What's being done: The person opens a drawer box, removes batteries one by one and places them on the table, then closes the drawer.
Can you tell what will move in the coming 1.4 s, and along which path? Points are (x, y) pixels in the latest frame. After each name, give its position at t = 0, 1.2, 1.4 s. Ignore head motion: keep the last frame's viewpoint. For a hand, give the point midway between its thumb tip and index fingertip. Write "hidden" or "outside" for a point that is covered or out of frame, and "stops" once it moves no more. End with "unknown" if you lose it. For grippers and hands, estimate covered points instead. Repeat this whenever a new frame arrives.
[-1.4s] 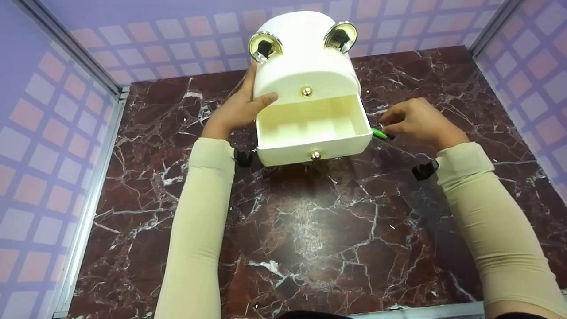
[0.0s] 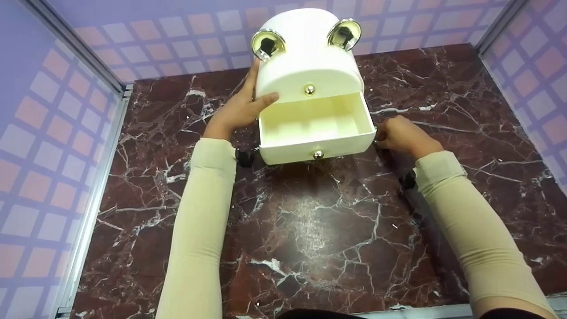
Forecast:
right hand: (375, 141) (378, 126) (380, 121)

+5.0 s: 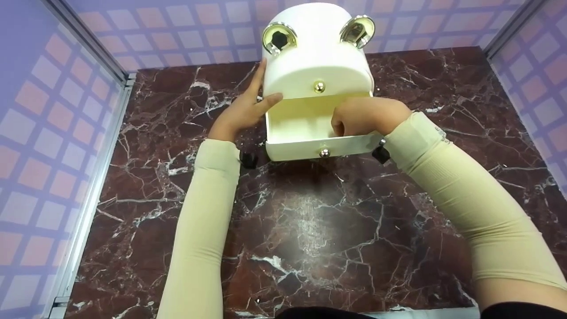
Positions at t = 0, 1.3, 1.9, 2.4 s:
right hand: (346, 135) (342, 134) (338, 122) (340, 114)

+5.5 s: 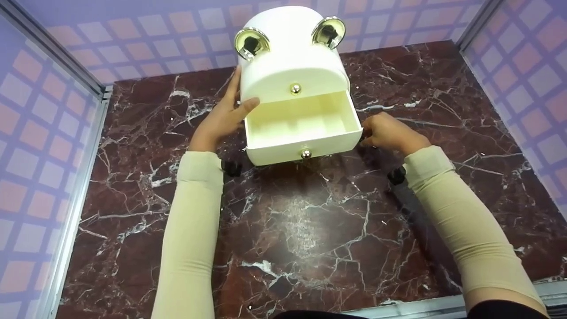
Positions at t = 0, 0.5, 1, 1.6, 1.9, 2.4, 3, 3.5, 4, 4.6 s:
right hand: (360, 140) (358, 142) (358, 143) (362, 129) (363, 121) (357, 112) (338, 114) (322, 125) (319, 130) (319, 134)

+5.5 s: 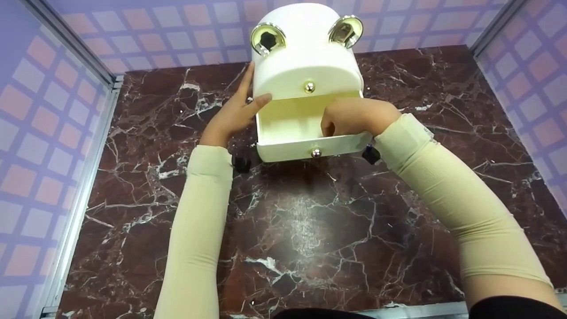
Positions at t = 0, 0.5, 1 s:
right hand: (330, 140) (335, 136) (340, 127)

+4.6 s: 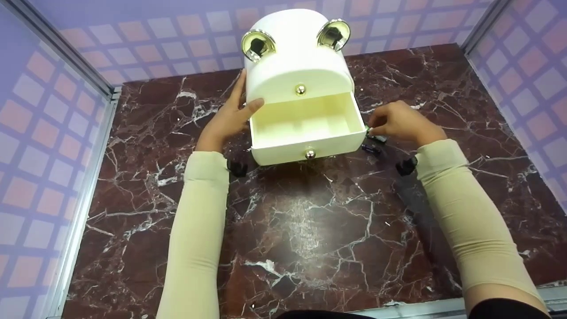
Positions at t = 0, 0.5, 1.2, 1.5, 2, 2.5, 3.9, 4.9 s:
right hand: (367, 128) (364, 138) (363, 139) (362, 140) (362, 136) (369, 124) (328, 152) (303, 153)

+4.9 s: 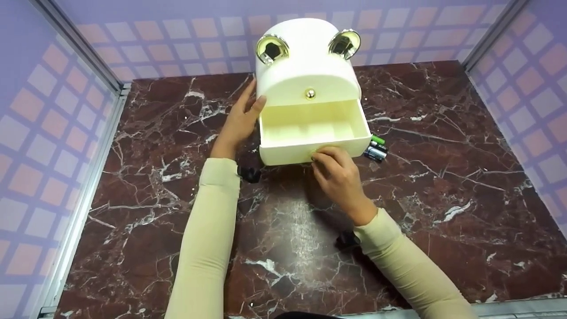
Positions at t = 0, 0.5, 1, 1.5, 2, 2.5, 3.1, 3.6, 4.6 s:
cream middle drawer with gold knob: (315, 143) (311, 135) (310, 123) (309, 114) stops
left hand: (257, 85) (256, 86) (256, 86) (256, 85) (257, 88) (258, 91) (263, 90) (275, 87) (276, 88)
right hand: (309, 155) (304, 145) (304, 131) (302, 119) (302, 115) (302, 115) (302, 116) (302, 116) (312, 125)

